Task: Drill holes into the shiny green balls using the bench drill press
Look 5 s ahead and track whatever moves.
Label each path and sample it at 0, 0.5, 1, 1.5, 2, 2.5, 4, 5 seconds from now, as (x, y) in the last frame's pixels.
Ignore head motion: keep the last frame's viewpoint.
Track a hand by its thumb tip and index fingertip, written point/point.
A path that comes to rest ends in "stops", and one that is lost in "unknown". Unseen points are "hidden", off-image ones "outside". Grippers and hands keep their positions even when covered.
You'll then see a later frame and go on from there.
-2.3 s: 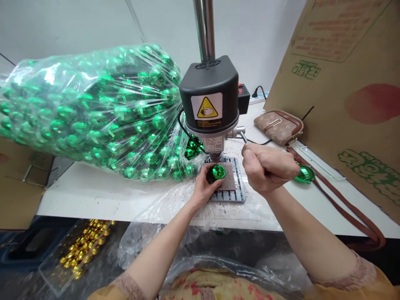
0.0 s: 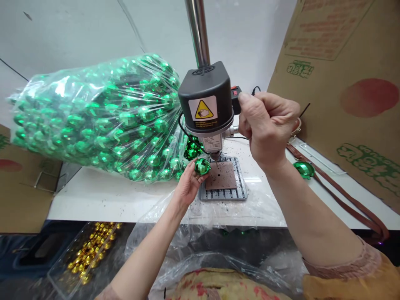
shiny green ball: (202, 167) (212, 168) (219, 170) (219, 170) (219, 171) (219, 170) hidden hidden
left hand: (196, 162)/(198, 158) (216, 170)/(209, 162) (224, 175)/(216, 164) (224, 176)/(216, 164) (225, 176)/(216, 165) (225, 176)/(215, 165) (198, 171)/(208, 168) (189, 160)/(191, 156)
right hand: (237, 91)/(252, 129) (237, 91)/(256, 129) (238, 92)/(255, 129) (243, 122)/(253, 154) (243, 135)/(261, 161) (239, 143)/(263, 164) (236, 88)/(252, 124) (237, 89)/(250, 128)

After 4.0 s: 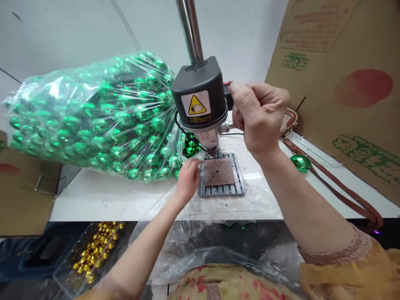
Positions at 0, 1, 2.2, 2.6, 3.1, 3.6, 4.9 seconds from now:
shiny green ball: hidden (194, 164) (212, 166) (216, 167) stops
left hand: (197, 169)/(206, 165) (187, 158)/(189, 153) (217, 170)/(210, 161) (222, 171)/(214, 161) stops
right hand: (228, 83)/(246, 119) (229, 84)/(243, 123) (230, 82)/(244, 123) (226, 83)/(243, 123) (232, 94)/(245, 133) (234, 117)/(249, 146) (232, 140)/(255, 159)

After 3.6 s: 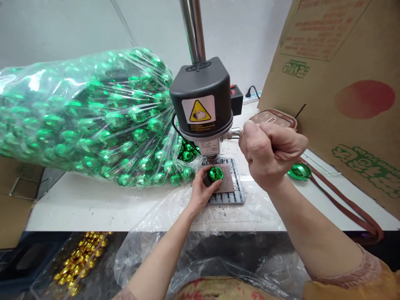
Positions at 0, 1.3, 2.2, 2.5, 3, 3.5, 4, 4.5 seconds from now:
shiny green ball: (216, 174) (215, 174) (223, 222) (225, 248) hidden hidden hidden hidden
shiny green ball: hidden hidden hidden hidden hidden (195, 170) (200, 171) (208, 172)
left hand: (221, 180)/(213, 167) (221, 179)/(212, 168) (228, 235)/(230, 217) (226, 263)/(238, 250) (198, 151)/(193, 152) (193, 169)/(191, 161) (198, 169)/(195, 162) (212, 174)/(205, 164)
right hand: (243, 127)/(257, 159) (238, 151)/(264, 174) (235, 80)/(254, 123) (234, 82)/(253, 126) (238, 82)/(254, 127) (237, 84)/(258, 125) (238, 79)/(260, 125) (238, 82)/(263, 123)

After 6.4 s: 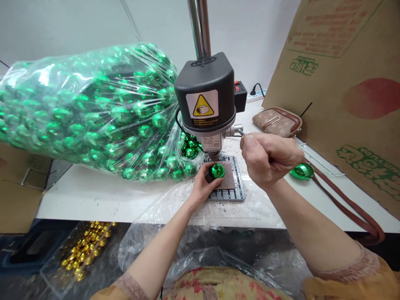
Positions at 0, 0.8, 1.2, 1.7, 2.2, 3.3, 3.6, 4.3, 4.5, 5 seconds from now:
shiny green ball: (217, 171) (217, 172) (215, 170) (226, 249) hidden hidden hidden hidden hidden hidden
shiny green ball: hidden hidden hidden hidden hidden (202, 171) (204, 168) (210, 166) (211, 167) (214, 169)
left hand: (223, 177)/(215, 164) (223, 177)/(215, 164) (221, 175)/(212, 164) (225, 272)/(238, 263) (190, 157)/(197, 153) (197, 164)/(197, 160) (204, 167)/(199, 161) (216, 172)/(206, 159) (217, 172)/(207, 161) (220, 176)/(210, 164)
right hand: (244, 139)/(263, 165) (238, 152)/(265, 174) (240, 93)/(254, 133) (240, 86)/(264, 127) (244, 89)/(252, 135) (246, 90)/(251, 135) (247, 87)/(254, 134) stops

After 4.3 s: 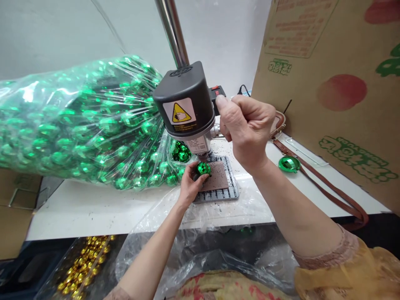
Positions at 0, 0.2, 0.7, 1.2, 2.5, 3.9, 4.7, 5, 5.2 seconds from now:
shiny green ball: (203, 168) (204, 169) (207, 171) (210, 171) (210, 172) (224, 232) hidden hidden hidden
shiny green ball: hidden hidden hidden hidden hidden hidden hidden (181, 161) (187, 175)
left hand: (209, 173)/(199, 162) (210, 174)/(200, 163) (213, 177)/(203, 166) (216, 177)/(206, 166) (217, 177)/(207, 167) (226, 249)/(234, 241) (191, 153)/(188, 153) (190, 166)/(188, 156) (184, 173)/(185, 165)
right hand: (215, 95)/(231, 134) (214, 95)/(231, 134) (214, 95)/(231, 135) (213, 95)/(231, 135) (224, 138)/(243, 159) (210, 97)/(233, 133) (215, 97)/(231, 134) stops

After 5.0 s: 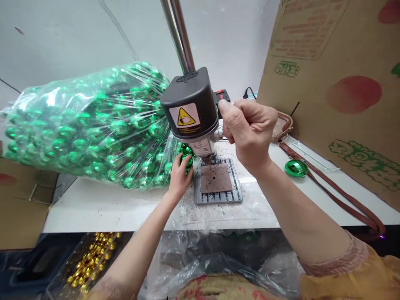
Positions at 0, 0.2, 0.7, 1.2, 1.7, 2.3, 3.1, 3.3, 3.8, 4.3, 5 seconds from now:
shiny green ball: (186, 162) (192, 176) (201, 172) (208, 172) (214, 173) (214, 174) (214, 174) (214, 174) (214, 174) (216, 211) hidden
left hand: (194, 167)/(192, 157) (188, 174)/(189, 166) (202, 173)/(198, 165) (214, 177)/(205, 163) (219, 178)/(211, 167) (220, 178)/(212, 167) (220, 178)/(211, 168) (220, 178)/(211, 168) (219, 178)/(211, 168) (222, 221)/(219, 204) (191, 159)/(188, 152)
right hand: (218, 103)/(236, 136) (218, 102)/(235, 136) (219, 101)/(238, 135) (219, 103)/(237, 135) (218, 103)/(240, 136) (223, 124)/(240, 154) (225, 140)/(242, 162) (226, 145)/(246, 166) (223, 152)/(247, 173) (214, 93)/(233, 125) (216, 91)/(231, 128)

